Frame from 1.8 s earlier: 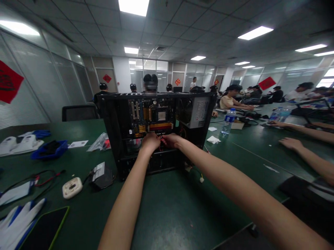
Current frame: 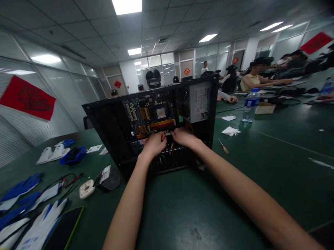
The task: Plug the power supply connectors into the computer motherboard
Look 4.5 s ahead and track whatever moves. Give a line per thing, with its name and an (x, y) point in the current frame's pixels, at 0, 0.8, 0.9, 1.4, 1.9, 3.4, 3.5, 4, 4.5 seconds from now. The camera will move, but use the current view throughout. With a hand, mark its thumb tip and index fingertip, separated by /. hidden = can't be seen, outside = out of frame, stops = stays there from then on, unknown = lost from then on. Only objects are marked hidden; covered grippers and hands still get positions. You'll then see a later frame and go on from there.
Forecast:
black power connector with multicolored wires: (168, 136) (166, 138) (166, 137) (165, 132) (162, 156) (173, 104) (172, 109) (166, 111) (169, 113)
left hand: (165, 138)/(164, 142) (166, 139)/(163, 143) (164, 138)/(163, 141) (169, 135)/(166, 136) (161, 163)/(160, 164) (168, 112)/(170, 115) (167, 113)/(170, 118) (160, 113)/(164, 116) (163, 114)/(169, 124)
right hand: (171, 133)/(174, 137) (167, 136)/(170, 139) (167, 133)/(169, 138) (167, 119)/(164, 122) (160, 141)/(160, 144) (174, 113)/(178, 117) (171, 114)/(177, 121) (166, 116)/(169, 124) (168, 117)/(170, 126)

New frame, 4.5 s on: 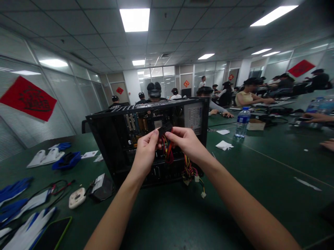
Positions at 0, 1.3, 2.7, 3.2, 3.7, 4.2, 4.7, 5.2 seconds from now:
black power connector with multicolored wires: (165, 129) (162, 146) (161, 147) (160, 147) (159, 148) (159, 147) stops
left hand: (159, 131)/(165, 139) (160, 149)/(159, 155) (159, 146)/(157, 149) (159, 146)/(157, 151) (157, 147)/(156, 151) (158, 147)/(157, 151) (158, 146)/(156, 150) (156, 144)/(155, 149)
right hand: (163, 134)/(165, 141) (164, 144)/(167, 150) (162, 146)/(165, 153) (162, 143)/(162, 147) (161, 145)/(160, 147) (161, 145)/(159, 148) (161, 144)/(159, 147) (160, 142)/(163, 150)

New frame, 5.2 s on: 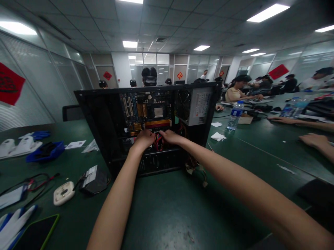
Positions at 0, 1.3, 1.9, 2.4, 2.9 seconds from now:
black power connector with multicolored wires: (158, 135) (162, 138) (165, 144) (161, 136) (163, 140)
left hand: (155, 135)/(153, 140) (162, 140)/(158, 148) (166, 141)/(160, 150) (160, 136)/(158, 136) (161, 141)/(160, 143)
right hand: (159, 133)/(162, 140) (163, 143)/(161, 148) (165, 151)/(165, 152) (164, 115)/(158, 124) unknown

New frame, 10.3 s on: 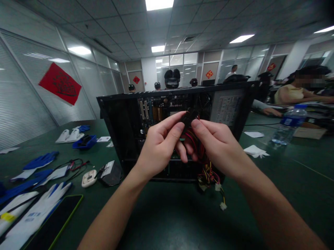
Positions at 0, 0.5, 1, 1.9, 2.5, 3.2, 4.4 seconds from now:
black power connector with multicolored wires: (188, 119) (187, 122) (183, 126) (180, 133) (182, 139) (183, 140) (192, 118)
left hand: (190, 125)/(189, 112) (186, 135)/(189, 114) (184, 149)/(181, 114) (186, 156)/(179, 122) (191, 170)/(192, 127) (195, 175)/(194, 132) (187, 126)/(183, 148)
right hand: (188, 121)/(190, 147) (193, 119)/(188, 146) (186, 124)/(183, 151) (174, 145)/(180, 149) (175, 152)/(176, 151) (179, 150)/(178, 152) (190, 128)/(195, 139)

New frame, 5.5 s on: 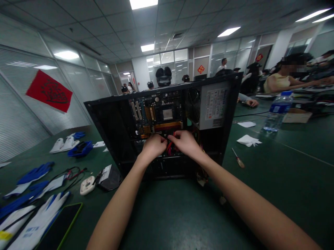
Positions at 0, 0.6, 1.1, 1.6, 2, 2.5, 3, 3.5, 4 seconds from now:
left hand: (166, 141)/(165, 148) (165, 140)/(164, 144) (165, 140)/(163, 144) (166, 140)/(165, 145) (164, 139)/(162, 142) (166, 139)/(166, 145) stops

